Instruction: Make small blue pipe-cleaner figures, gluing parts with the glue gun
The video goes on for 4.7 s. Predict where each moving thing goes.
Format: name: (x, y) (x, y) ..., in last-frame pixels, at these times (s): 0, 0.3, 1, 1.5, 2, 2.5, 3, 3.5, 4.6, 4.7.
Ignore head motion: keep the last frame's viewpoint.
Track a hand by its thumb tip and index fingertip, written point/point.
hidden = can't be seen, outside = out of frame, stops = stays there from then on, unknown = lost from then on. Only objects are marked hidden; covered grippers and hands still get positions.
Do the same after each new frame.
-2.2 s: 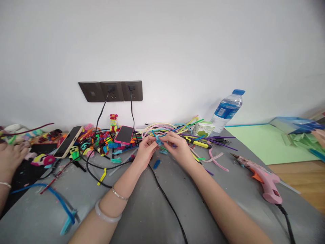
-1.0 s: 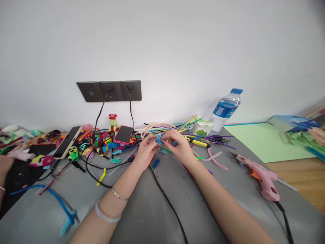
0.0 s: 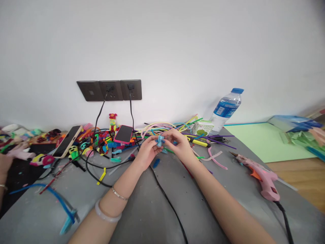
black and yellow scissors: (190, 141) (190, 141) (190, 141) (190, 141) (190, 141) (190, 141) (190, 141) hidden (172, 141) (172, 141)

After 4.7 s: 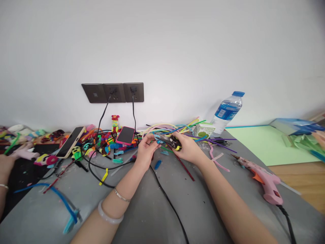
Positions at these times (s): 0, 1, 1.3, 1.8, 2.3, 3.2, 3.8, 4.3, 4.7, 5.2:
small blue pipe-cleaner piece: (165, 152) (165, 152) (165, 152) (165, 152) (165, 152) (164, 151) (166, 143) (167, 141) (167, 141) (164, 144)
black and yellow scissors: (174, 143) (172, 143) (172, 142) (177, 137) (187, 137) (189, 143) stops
right hand: (173, 147)/(170, 139) (172, 147)/(168, 138) (171, 146)/(168, 136) (174, 143)/(173, 127) (185, 143)/(183, 130) (167, 152)/(164, 155) (166, 144)/(165, 140) (166, 142)/(166, 139) (167, 140)/(169, 140) (163, 143)/(166, 144)

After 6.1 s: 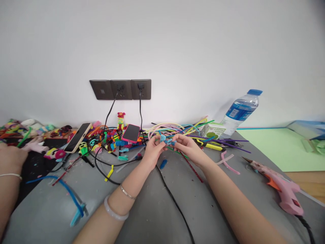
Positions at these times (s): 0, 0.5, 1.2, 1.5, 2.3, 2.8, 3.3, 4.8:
light blue pipe-cleaner figure: (163, 138) (165, 140) (163, 138) (160, 141) (159, 142) stops
left hand: (169, 141)/(163, 138) (171, 143)/(165, 140) (169, 141)/(164, 139) (170, 142)/(167, 141) stops

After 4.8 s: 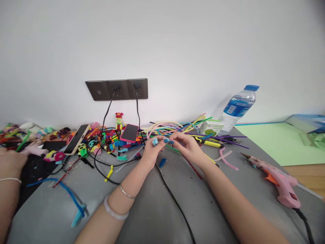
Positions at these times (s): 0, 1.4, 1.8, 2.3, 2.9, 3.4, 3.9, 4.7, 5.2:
light blue pipe-cleaner figure: (155, 142) (166, 152) (170, 153) stops
left hand: (168, 139)/(166, 140) (175, 154)/(174, 148) (168, 146)/(167, 143) (165, 142)/(167, 141) (166, 140)/(166, 141) (166, 140)/(165, 138) (169, 141)/(169, 141) (167, 142)/(167, 142) (166, 140)/(165, 141)
right hand: (170, 141)/(171, 144) (174, 141)/(173, 141) (176, 141)/(174, 143) (176, 141)/(173, 143) (174, 141)/(172, 142) (172, 139)/(172, 140) (169, 142)/(170, 136) (170, 139)/(169, 140) (170, 140)/(171, 141)

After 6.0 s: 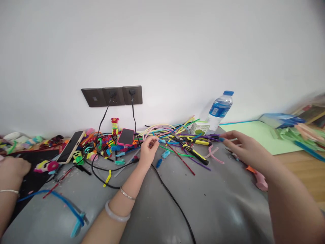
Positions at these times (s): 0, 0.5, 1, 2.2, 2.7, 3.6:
small blue pipe-cleaner piece: (162, 141) (164, 143) (158, 138) (157, 139) stops
black and yellow scissors: (187, 146) (187, 143) (185, 133) (176, 143) (176, 143) (182, 138)
left hand: (160, 141)/(159, 141) (161, 143)/(162, 143) (157, 138)/(155, 139) (156, 138)/(155, 138) stops
right hand: (218, 139)/(216, 138) (188, 149)/(189, 138) (186, 140)/(185, 132) (179, 148)/(174, 140) (179, 147)/(174, 139) (183, 144)/(180, 136)

